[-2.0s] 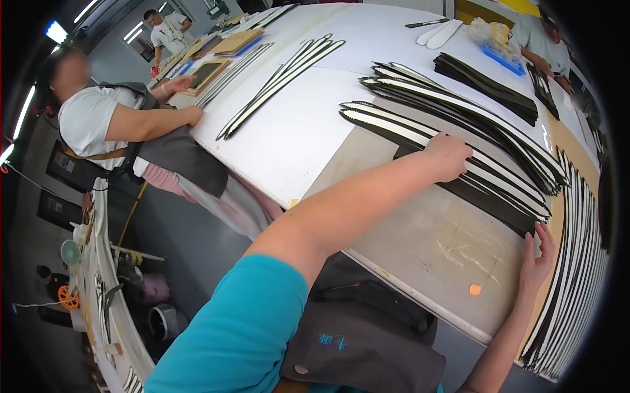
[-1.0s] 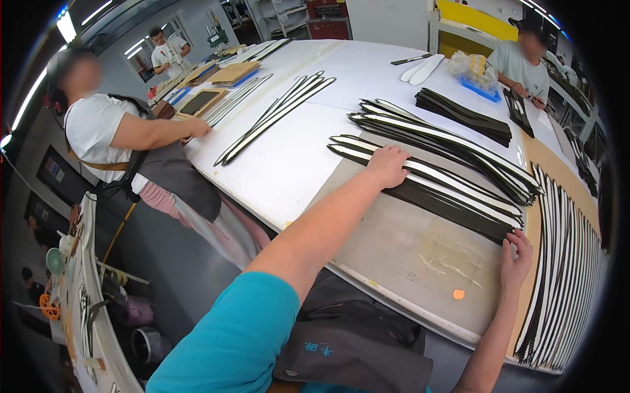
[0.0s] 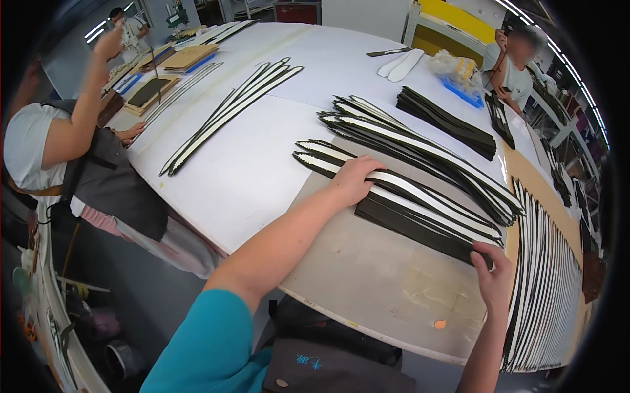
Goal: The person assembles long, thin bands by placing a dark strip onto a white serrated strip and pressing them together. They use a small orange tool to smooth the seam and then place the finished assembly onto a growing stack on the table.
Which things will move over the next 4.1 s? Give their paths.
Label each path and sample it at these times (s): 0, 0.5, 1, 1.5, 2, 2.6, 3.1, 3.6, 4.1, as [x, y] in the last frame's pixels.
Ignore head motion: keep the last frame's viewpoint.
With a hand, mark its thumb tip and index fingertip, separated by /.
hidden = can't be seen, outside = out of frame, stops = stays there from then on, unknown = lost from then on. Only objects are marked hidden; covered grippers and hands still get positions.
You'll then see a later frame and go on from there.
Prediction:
dark strap with white center and serrated tips: [413, 191] [408, 189] [407, 190] [403, 189] [427, 167] [398, 275] [396, 272] [421, 287] [408, 282]
left hand: [371, 182]/[384, 168] [365, 185]/[379, 169] [341, 170]/[357, 156] [331, 158]/[338, 143] [410, 181]/[409, 144] [314, 262]/[318, 229] [323, 258]/[335, 229] [367, 284]/[389, 273] [418, 301]/[436, 299]
right hand: [473, 258]/[476, 246] [398, 220]/[402, 208] [392, 222]/[399, 211] [391, 223]/[400, 213] [420, 211]/[441, 186] [491, 292]/[495, 276] [465, 316]/[476, 301] [452, 329]/[471, 313] [454, 329]/[471, 312]

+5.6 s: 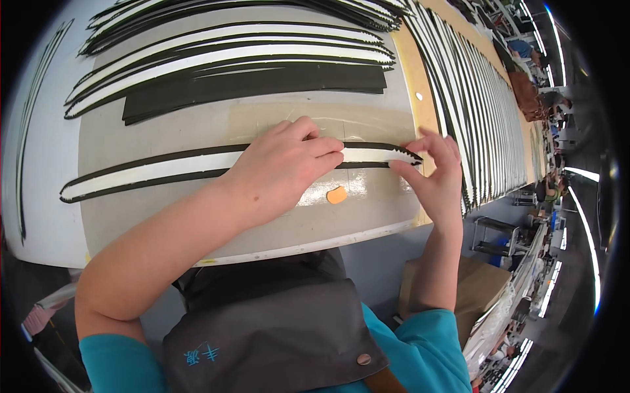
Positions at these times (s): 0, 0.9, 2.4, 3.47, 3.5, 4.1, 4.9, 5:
dark strap with white center and serrated tips: [241, 160] [224, 161] [221, 164] [232, 163] [232, 163] [222, 165] [208, 163] [205, 161]
left hand: [304, 170]/[334, 158] [325, 171]/[335, 161] [287, 178]/[303, 155] [279, 178]/[295, 159] [279, 177]/[295, 159] [259, 180]/[280, 163] [272, 180]/[284, 159] [276, 176]/[284, 154]
right hand: [396, 165]/[410, 148] [352, 169]/[352, 157] [342, 184]/[337, 153] [340, 186]/[337, 161] [340, 186]/[336, 161] [342, 182]/[334, 157] [335, 169]/[326, 150] [341, 169]/[334, 148]

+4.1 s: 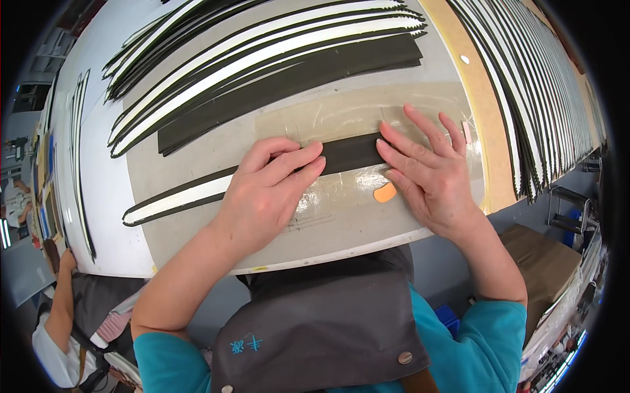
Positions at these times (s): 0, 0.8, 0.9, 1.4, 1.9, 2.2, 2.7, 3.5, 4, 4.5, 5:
dark strap with white center and serrated tips: [262, 175] [250, 173] [247, 172] [247, 164] [259, 175] [259, 176] [237, 179] [240, 178] [258, 174] [251, 176] [253, 177]
left hand: [303, 183]/[320, 164] [316, 181]/[323, 158] [320, 176]/[323, 153] [323, 167]/[324, 154] [317, 177]/[324, 159] [318, 178]/[329, 161] [321, 178]/[336, 160] [299, 181]/[315, 161] [298, 182]/[312, 164] [301, 185]/[303, 162] [302, 186]/[305, 165]
right hand: [394, 173]/[380, 147] [382, 160]/[367, 142] [389, 160]/[376, 138] [395, 155]/[395, 144] [391, 178]/[387, 152] [393, 173]/[389, 152] [377, 186]/[364, 155] [384, 185]/[377, 149] [383, 188]/[388, 141] [391, 175]/[392, 143] [394, 174]/[393, 144]

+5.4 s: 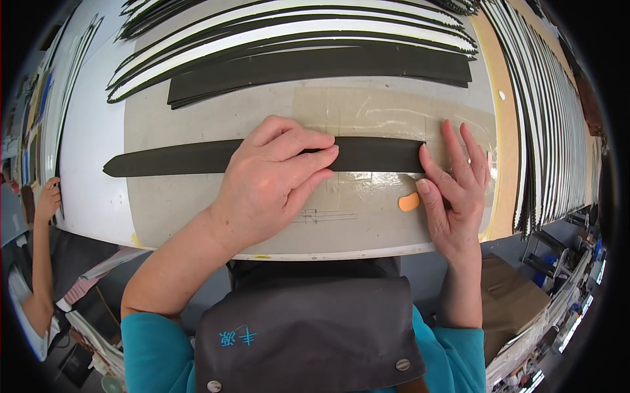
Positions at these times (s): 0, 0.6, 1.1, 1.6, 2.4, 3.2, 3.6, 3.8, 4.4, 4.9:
dark strap with white center and serrated tips: [270, 154] [281, 155] [272, 154] [252, 149] [256, 153] [255, 145] [254, 147] [253, 150] [272, 154] [279, 155]
left hand: [321, 174]/[333, 156] [315, 172]/[333, 151] [315, 170]/[335, 150] [335, 171]/[341, 151] [315, 174]/[329, 152] [307, 164]/[338, 144] [310, 165]/[339, 148] [307, 166]/[336, 148] [298, 165]/[322, 150] [299, 171]/[324, 153]
right hand: [417, 181]/[420, 153] [408, 183]/[415, 154] [414, 175]/[418, 150] [367, 167]/[365, 134] [377, 180]/[376, 147] [412, 211]/[423, 187] [413, 208]/[422, 197] [419, 204]/[427, 199] [437, 187]/[443, 166] [408, 193]/[410, 149]

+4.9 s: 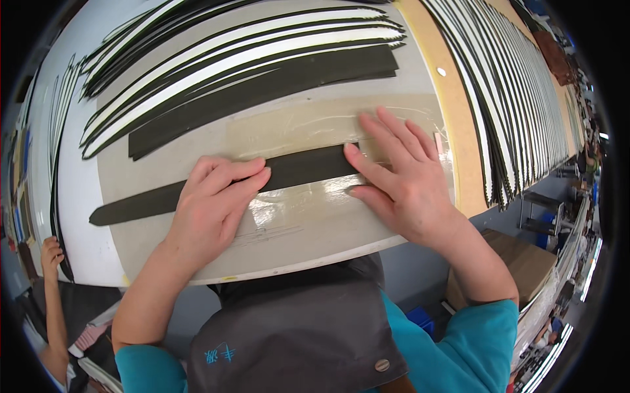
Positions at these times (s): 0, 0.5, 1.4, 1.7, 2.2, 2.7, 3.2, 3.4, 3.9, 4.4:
dark strap with white center and serrated tips: [226, 185] [207, 184] [209, 183] [209, 184] [208, 185] [207, 184] [208, 184] [209, 185] [211, 185] [203, 187]
small flat orange tool: hidden [411, 181] [297, 142] [299, 141] [311, 158] [305, 178] [310, 169] [302, 150] [304, 146] [416, 175]
left hand: [249, 195]/[267, 175] [255, 194]/[276, 170] [265, 198]/[282, 173] [265, 198]/[281, 175] [262, 198]/[281, 174] [263, 197]/[279, 173] [264, 197]/[280, 174] [264, 198]/[282, 174] [264, 200]/[283, 175] [266, 191]/[272, 171]
right hand: [360, 194]/[351, 152] [415, 185]/[421, 164] [290, 142]/[298, 133] [292, 142]/[300, 133] [306, 155]/[315, 146] [302, 172]/[308, 167] [306, 160]/[316, 156] [296, 145]/[306, 140] [297, 141]/[306, 139] [416, 166]/[421, 159]

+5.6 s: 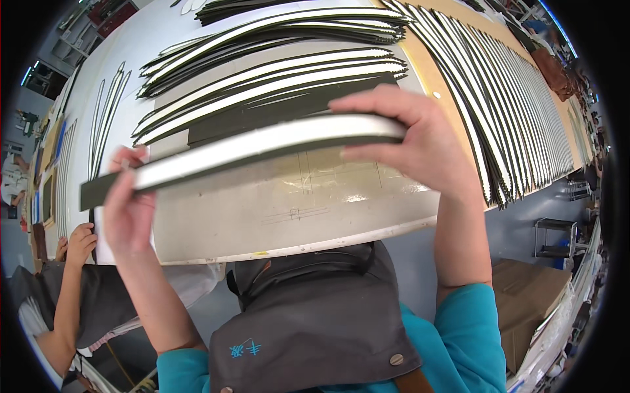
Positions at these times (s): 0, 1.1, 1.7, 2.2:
dark strap with white center and serrated tips: [251, 145] [286, 175] [319, 169] [317, 168]
left hand: [125, 173]/[127, 144] [172, 220]/[187, 235] [332, 200]/[353, 173] [346, 181]/[365, 159]
right hand: [347, 153]/[337, 107] [389, 196]/[393, 159] [407, 194]/[417, 162] [411, 192]/[421, 162]

